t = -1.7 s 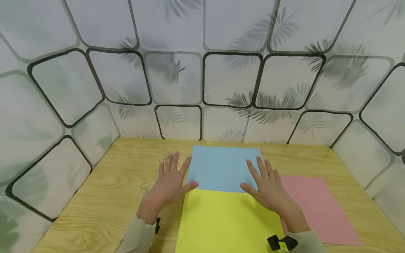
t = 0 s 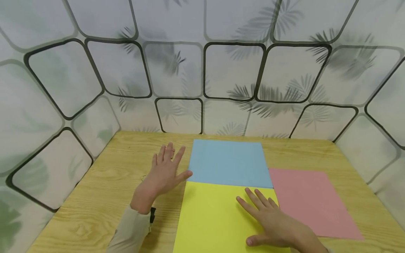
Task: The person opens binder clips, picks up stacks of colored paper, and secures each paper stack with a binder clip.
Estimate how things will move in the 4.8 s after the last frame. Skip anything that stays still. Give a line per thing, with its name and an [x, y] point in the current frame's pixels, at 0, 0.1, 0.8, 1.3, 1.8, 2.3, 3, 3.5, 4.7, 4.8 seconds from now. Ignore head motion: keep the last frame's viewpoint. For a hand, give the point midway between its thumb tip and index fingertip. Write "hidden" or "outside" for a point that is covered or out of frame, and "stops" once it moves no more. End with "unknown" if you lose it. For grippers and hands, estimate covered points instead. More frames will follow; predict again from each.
right hand: [240, 218] [241, 220] [246, 228] stops

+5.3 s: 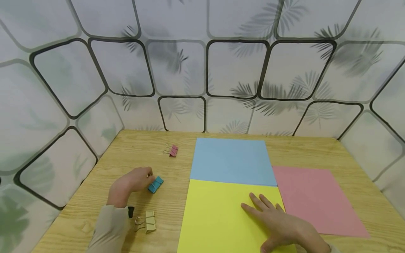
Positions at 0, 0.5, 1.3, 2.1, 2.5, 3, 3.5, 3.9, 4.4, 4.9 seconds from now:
blue binder clip: [156, 185] [155, 185] [161, 169] [158, 151] [149, 145] [150, 139] [144, 140] [146, 136] [148, 136] [150, 140]
left hand: [154, 178] [154, 179] [156, 165] [151, 148] [141, 143] [148, 144] stops

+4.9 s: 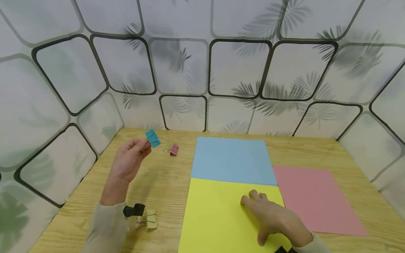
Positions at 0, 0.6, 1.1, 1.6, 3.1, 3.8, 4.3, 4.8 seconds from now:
blue binder clip: [153, 138] [147, 139] [143, 131] [140, 130] [146, 133] stops
left hand: [147, 141] [145, 145] [143, 137] [140, 136] [149, 138] stops
right hand: [249, 224] [249, 225] [250, 217] [254, 206] [266, 199] [268, 203] [267, 201] [266, 198]

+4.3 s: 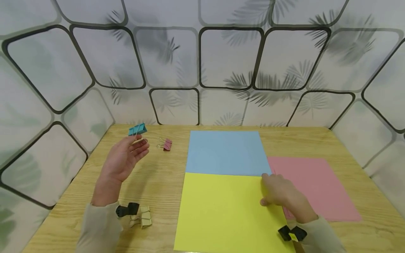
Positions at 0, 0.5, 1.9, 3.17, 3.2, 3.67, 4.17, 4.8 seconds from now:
yellow paper stack: [230, 210] [230, 210] [230, 210] [227, 210] [226, 209] [228, 203] [227, 201] [226, 197]
right hand: [261, 194] [261, 191] [261, 192] [259, 184] [258, 184] [259, 173] stops

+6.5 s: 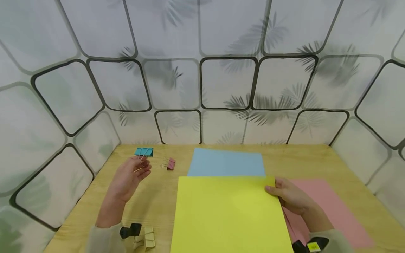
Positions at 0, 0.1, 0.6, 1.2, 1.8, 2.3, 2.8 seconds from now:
blue binder clip: [144, 152] [145, 152] [151, 153] [157, 161] [163, 167] [164, 168] [166, 169]
yellow paper stack: [230, 215] [230, 215] [229, 213] [229, 210] [230, 209] [231, 205] [231, 201]
left hand: [144, 158] [145, 158] [149, 159] [152, 163] [155, 163] stops
right hand: [262, 187] [262, 187] [262, 185] [264, 182] [265, 183] [267, 180] [269, 178]

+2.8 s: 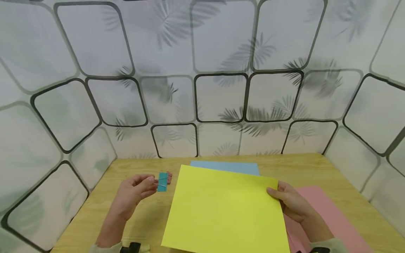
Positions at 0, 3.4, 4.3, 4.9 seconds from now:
blue binder clip: [163, 181] [173, 193] [174, 193] [175, 197]
left hand: [154, 176] [166, 185] [167, 186] [168, 193]

